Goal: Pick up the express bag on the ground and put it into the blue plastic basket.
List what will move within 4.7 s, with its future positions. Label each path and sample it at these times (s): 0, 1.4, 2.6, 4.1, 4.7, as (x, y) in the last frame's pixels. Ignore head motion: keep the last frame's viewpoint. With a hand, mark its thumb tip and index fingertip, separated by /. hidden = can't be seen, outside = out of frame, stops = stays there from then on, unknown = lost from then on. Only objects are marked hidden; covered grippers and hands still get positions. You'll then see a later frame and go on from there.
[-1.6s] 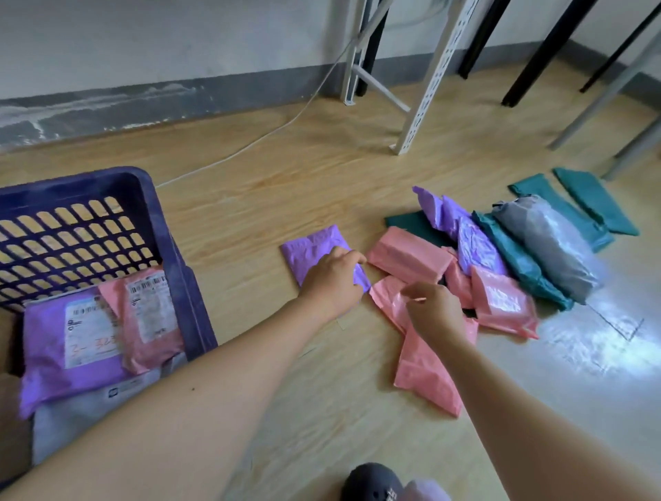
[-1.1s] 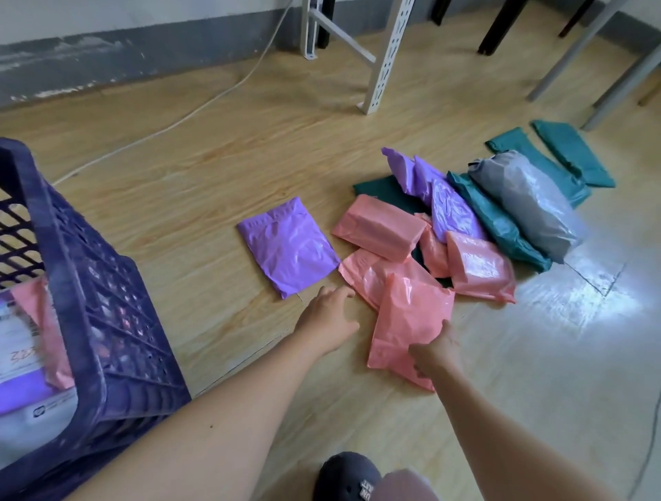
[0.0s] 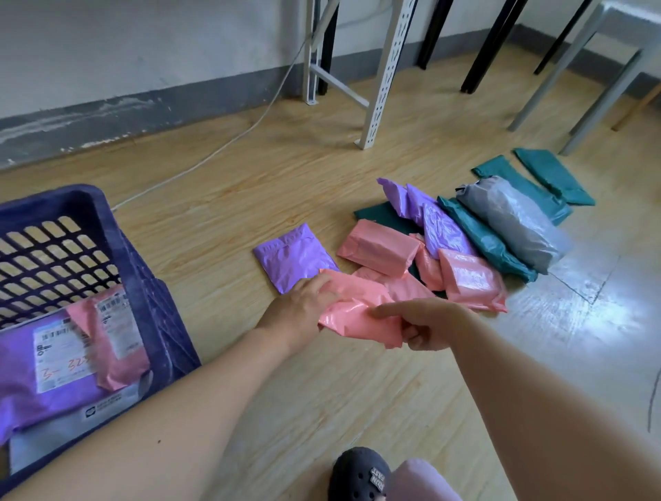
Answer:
pink mailer bag with orange handwriting: (359, 308) outside (28, 436) (33, 429) (33, 398)
left hand: (323, 309)/(354, 284) outside outside (23, 432)/(28, 370) (32, 241)/(52, 218)
right hand: (365, 315)/(385, 324) (19, 284)/(36, 258) (95, 411)/(108, 387) (71, 382)/(55, 333) (107, 225)/(101, 207)

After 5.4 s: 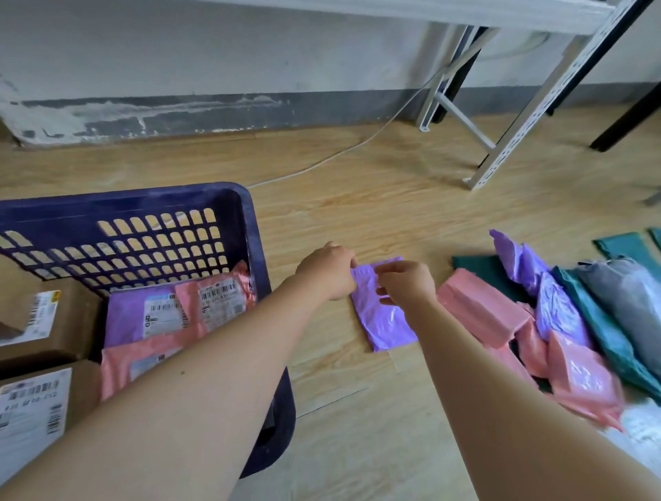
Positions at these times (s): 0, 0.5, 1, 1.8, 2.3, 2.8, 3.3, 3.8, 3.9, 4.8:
purple mailer bag: (382, 308) (382, 308) (390, 300) (392, 277) (386, 227) (215, 183) (146, 266) (195, 365) (199, 373) (219, 390)
left hand: (349, 278)/(354, 261) (360, 309)/(361, 290) (350, 310)/(353, 290) (350, 298)/(354, 280) (344, 265)/(336, 226) (179, 243)/(172, 229) (80, 281)/(93, 264) (139, 362)/(144, 351) (160, 369)/(160, 364) (188, 389)/(198, 318)
right hand: (385, 280)/(373, 273) (385, 343)/(373, 331) (379, 363)/(373, 349) (422, 291)/(417, 278) (467, 250)/(451, 234) (352, 269)/(313, 245) (223, 287)/(234, 250) (227, 345)/(228, 326) (224, 353)/(224, 332) (225, 394)/(222, 321)

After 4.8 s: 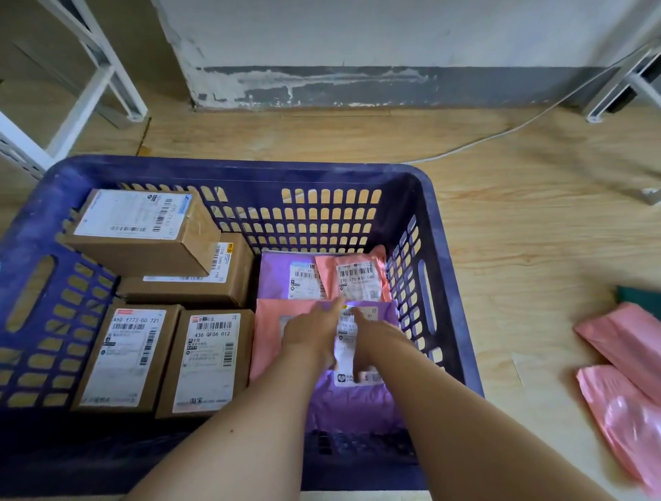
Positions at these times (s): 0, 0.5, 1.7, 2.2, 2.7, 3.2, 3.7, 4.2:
purple mailer bag: (353, 370) (351, 370) (363, 356) stops
pink mailer bag with yellow-marked label: (625, 421) (625, 421) (625, 421) (625, 421) (625, 421) (625, 421) (625, 421) (647, 429)
left hand: (326, 360)/(339, 294) (323, 394)/(334, 305) (322, 316)/(333, 267) (609, 347)/(609, 287) outside outside (652, 412)/outside (628, 423)/(643, 402)
right hand: (359, 376)/(357, 302) (344, 389)/(354, 307) (424, 307)/(390, 273) outside/(658, 365) outside outside outside outside/(632, 485)

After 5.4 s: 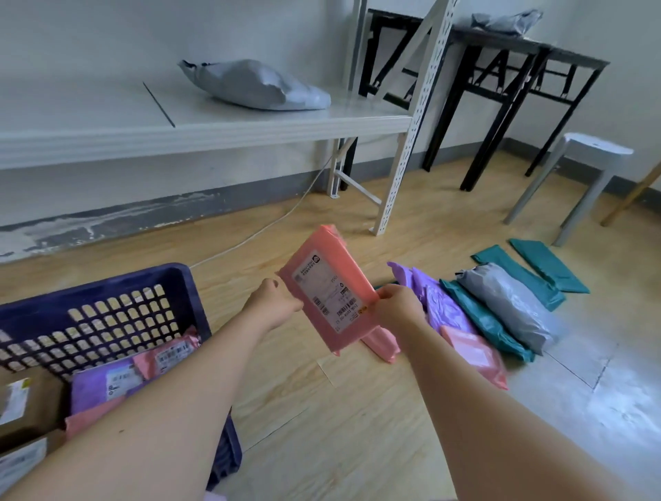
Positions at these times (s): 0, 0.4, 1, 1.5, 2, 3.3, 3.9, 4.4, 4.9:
pink mailer bag with yellow-marked label: (330, 288) (254, 266) (203, 301) (108, 329) (103, 343) (109, 406) (115, 406) (113, 402) (117, 388)
left hand: (302, 301)/(276, 280) (227, 274)/(168, 234) (152, 289)/(157, 299) (33, 316)/(38, 320) (44, 351)/(35, 355) (113, 421)/(85, 392) (89, 439)/(89, 383) (67, 419)/(74, 364) (122, 297)/(129, 277)
right hand: (380, 310)/(364, 304) (312, 287)/(292, 278) (209, 269)/(194, 263) (157, 291)/(158, 275) (138, 330)/(130, 319) (122, 423)/(112, 375) (115, 427)/(116, 374) (131, 374)/(121, 342) (145, 296)/(132, 287)

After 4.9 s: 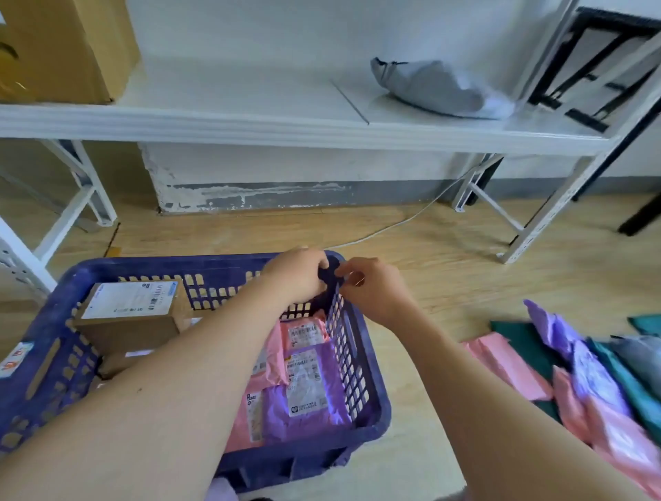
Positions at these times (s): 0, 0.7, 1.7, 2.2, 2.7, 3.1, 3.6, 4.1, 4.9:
folded pink mailer bag: (508, 366) (508, 366) (508, 366) (508, 366) (508, 366) (503, 372) (497, 370) (478, 322) (345, 304)
left hand: (324, 281)/(326, 262) (479, 290)/(484, 270) (518, 362)/(526, 336) (499, 379)/(506, 352) (473, 377)/(478, 354) (462, 379)/(467, 356) (461, 362)/(462, 340) (468, 317)/(449, 281) (342, 267)/(336, 292)
right hand: (348, 286)/(334, 274) (533, 314)/(514, 300) (582, 395)/(567, 373) (531, 405)/(519, 397) (506, 409)/(494, 393) (496, 409)/(502, 393) (537, 378)/(538, 369) (526, 325)/(525, 333) (388, 264)/(366, 249)

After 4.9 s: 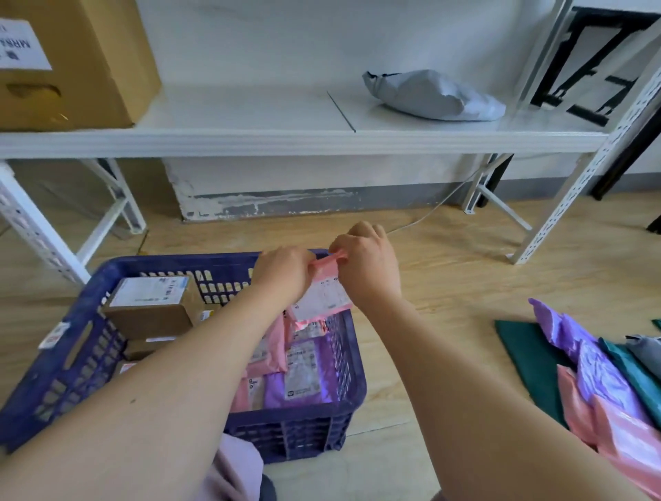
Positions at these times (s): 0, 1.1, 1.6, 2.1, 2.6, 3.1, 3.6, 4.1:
folded pink mailer bag: (322, 292) (297, 321) (301, 334) (298, 335) (299, 333) stops
left hand: (313, 257)/(304, 278) (279, 330)/(283, 339) (280, 338)/(279, 325) (297, 363)/(282, 320) (297, 367)/(285, 324) (283, 359)/(280, 321) (289, 282)/(300, 272) (402, 272)/(409, 257)
right hand: (350, 253)/(332, 241) (309, 334)/(303, 321) (315, 350)/(300, 326) (304, 365)/(301, 321) (306, 360)/(297, 316) (309, 355)/(293, 317) (330, 291)/(320, 275) (449, 292)/(435, 274)

